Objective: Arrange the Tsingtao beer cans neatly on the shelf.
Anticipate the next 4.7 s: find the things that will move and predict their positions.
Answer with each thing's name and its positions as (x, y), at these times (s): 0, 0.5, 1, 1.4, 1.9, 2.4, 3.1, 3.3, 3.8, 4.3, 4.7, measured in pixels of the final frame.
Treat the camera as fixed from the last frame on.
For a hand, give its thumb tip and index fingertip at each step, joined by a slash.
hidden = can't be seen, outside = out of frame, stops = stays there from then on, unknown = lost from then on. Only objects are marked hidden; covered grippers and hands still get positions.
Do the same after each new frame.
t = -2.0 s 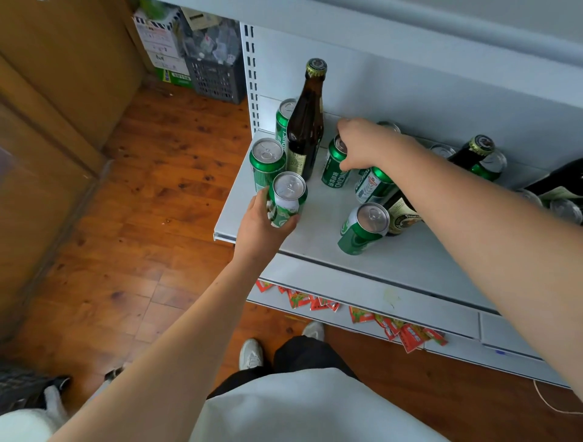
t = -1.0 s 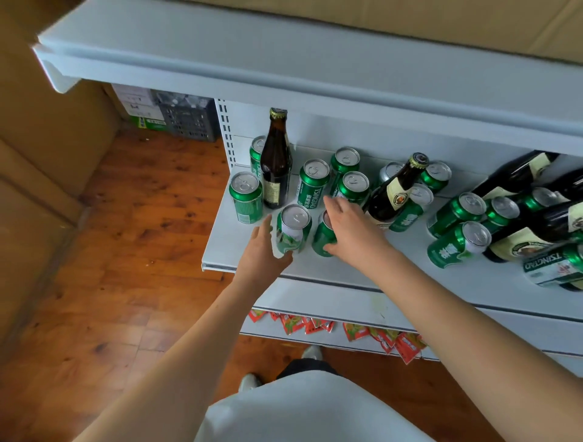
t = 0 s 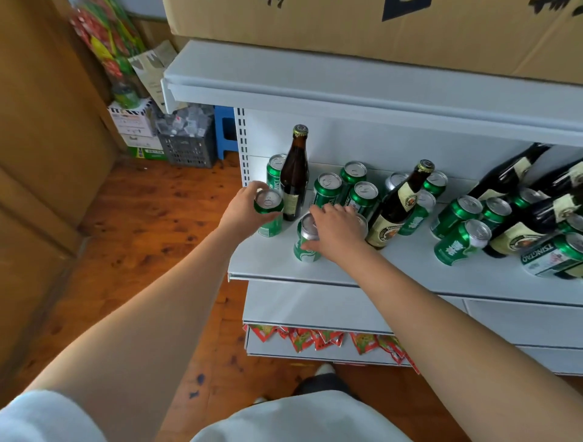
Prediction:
green and silver Snow beer can: (308, 239) (308, 239) (308, 239) (308, 239) (317, 234) (355, 254) (423, 243) stops
green and silver Snow beer can: (358, 228) (358, 228) (358, 228) (362, 235) (360, 235) (413, 256) (455, 243) (453, 241) stops
green Tsingtao beer can: (268, 211) (272, 228) (282, 224) (280, 220) (280, 220) (280, 220) (280, 220) (280, 220) (281, 218) (271, 210) (284, 199)
brown glass beer bottle: (294, 176) (294, 176) (294, 176) (294, 176) (294, 176) (294, 176) (294, 176) (294, 176) (294, 171) (323, 190) (346, 203)
left hand: (279, 214)/(268, 189) (283, 235)/(264, 197) (289, 236)/(281, 203) (336, 233)/(333, 194) (327, 243)/(330, 203) (369, 260)/(364, 228) (426, 253)/(430, 217) (421, 254)/(430, 226) (303, 224)/(255, 200) (283, 212)/(265, 195) (294, 203)/(269, 174)
right hand: (301, 245)/(313, 213) (317, 249)/(320, 195) (347, 244)/(343, 198) (372, 234)/(363, 203) (342, 243)/(363, 207) (397, 262)/(412, 234) (454, 252)/(466, 216) (459, 233)/(465, 206) (288, 173)/(307, 143) (314, 188)/(327, 174) (338, 203)/(355, 182)

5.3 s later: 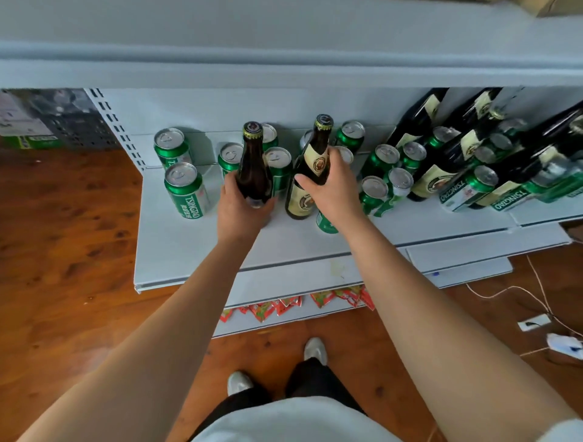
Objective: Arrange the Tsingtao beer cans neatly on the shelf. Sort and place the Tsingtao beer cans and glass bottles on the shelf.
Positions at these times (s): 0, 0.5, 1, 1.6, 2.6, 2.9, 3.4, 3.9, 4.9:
brown glass beer bottle: (254, 170) (257, 185) (435, 194) (436, 176) (446, 174) stops
brown glass beer bottle: (309, 170) (348, 178) (510, 206) (486, 173) (475, 176) stops
left hand: (275, 199)/(247, 181) (284, 220)/(257, 192) (456, 226)/(430, 201) (460, 198)/(434, 179) (483, 174)/(477, 164) (527, 184)/(530, 173) outside outside outside
right hand: (296, 175)/(315, 156) (339, 177)/(356, 168) (499, 205)/(515, 199) (478, 177)/(488, 160) (502, 178)/(515, 159) (578, 178)/outside outside outside outside

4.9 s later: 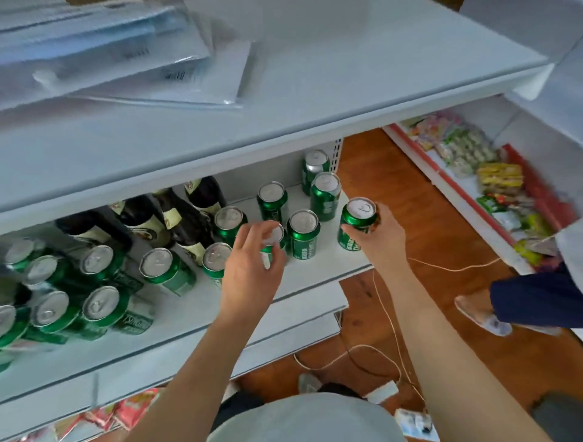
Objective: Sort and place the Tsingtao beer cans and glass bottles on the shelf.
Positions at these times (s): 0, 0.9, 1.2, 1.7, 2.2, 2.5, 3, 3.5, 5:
green Tsingtao beer can: (356, 223) (103, 357) (38, 386) (148, 321) (151, 325) outside outside outside outside
green Tsingtao beer can: (302, 234) (302, 234) (302, 234) (302, 234) (287, 238) (38, 349) outside outside outside
left hand: (275, 244)/(275, 225) (125, 369)/(105, 343) (34, 405)/(34, 368) (158, 333)/(147, 307) (159, 336)/(154, 309) outside outside outside outside
right hand: (342, 226)/(365, 209) (63, 358)/(73, 316) (147, 261)/(158, 240) (274, 247)/(304, 206) (265, 247)/(285, 206) outside/(14, 311) outside outside outside

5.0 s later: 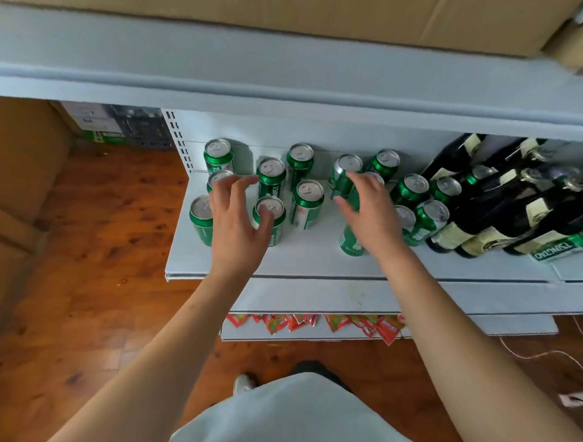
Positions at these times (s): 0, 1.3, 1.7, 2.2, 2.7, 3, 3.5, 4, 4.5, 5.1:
green and silver Snow beer can: (353, 240) (355, 245) (412, 274) outside outside outside outside outside outside outside
green and silver Snow beer can: (403, 221) (432, 240) (494, 286) outside outside outside outside outside outside outside
left hand: (265, 204)/(256, 179) (363, 222)/(364, 226) (431, 256)/(422, 262) outside outside outside outside outside outside outside
right hand: (338, 198)/(349, 173) (446, 216)/(427, 209) (514, 265)/(480, 262) outside outside outside outside outside outside outside

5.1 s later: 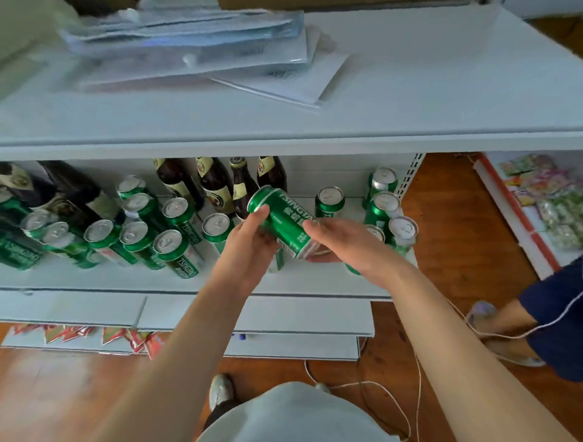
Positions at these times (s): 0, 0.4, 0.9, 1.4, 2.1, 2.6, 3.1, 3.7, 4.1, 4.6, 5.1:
green Tsingtao beer can: (283, 221) (252, 245) (221, 262) (69, 294) outside outside outside outside outside outside outside
green Tsingtao beer can: (329, 203) (326, 210) (328, 198) (140, 251) outside outside outside outside outside outside outside
left hand: (272, 210)/(284, 208) (247, 226)/(260, 226) (208, 246)/(227, 243) (27, 282)/(80, 275) outside outside outside outside outside outside outside
right hand: (302, 223)/(297, 235) (313, 193)/(331, 185) (311, 198)/(334, 176) (54, 227)/(83, 219) outside outside outside outside outside outside outside

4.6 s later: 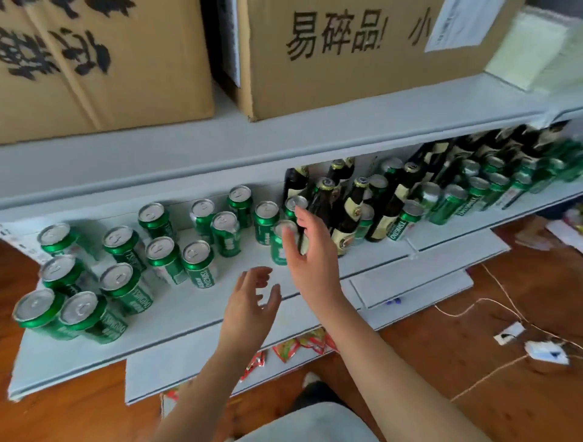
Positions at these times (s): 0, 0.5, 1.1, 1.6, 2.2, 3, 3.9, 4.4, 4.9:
green Tsingtao beer can: (472, 195) (472, 195) (472, 195) (482, 191) (527, 182) (400, 281) (173, 292) (168, 279) (170, 289)
green Tsingtao beer can: (514, 191) (514, 191) (514, 191) (517, 190) (565, 176) (456, 222) (247, 262) (242, 265) (243, 273)
left hand: (275, 286)/(272, 272) (462, 255)/(455, 237) (508, 191)/(484, 170) (495, 196)/(479, 177) (531, 167)/(509, 168) (393, 266)/(375, 264) (192, 289)/(155, 280) (183, 284)/(137, 273) (303, 260)/(297, 250)
right hand: (287, 227)/(297, 207) (526, 217)/(538, 206) (538, 204)/(554, 198) (514, 194)/(518, 181) (573, 160)/(544, 167) (444, 214)/(420, 202) (238, 279)/(243, 249) (234, 276)/(248, 247) (332, 227)/(339, 208)

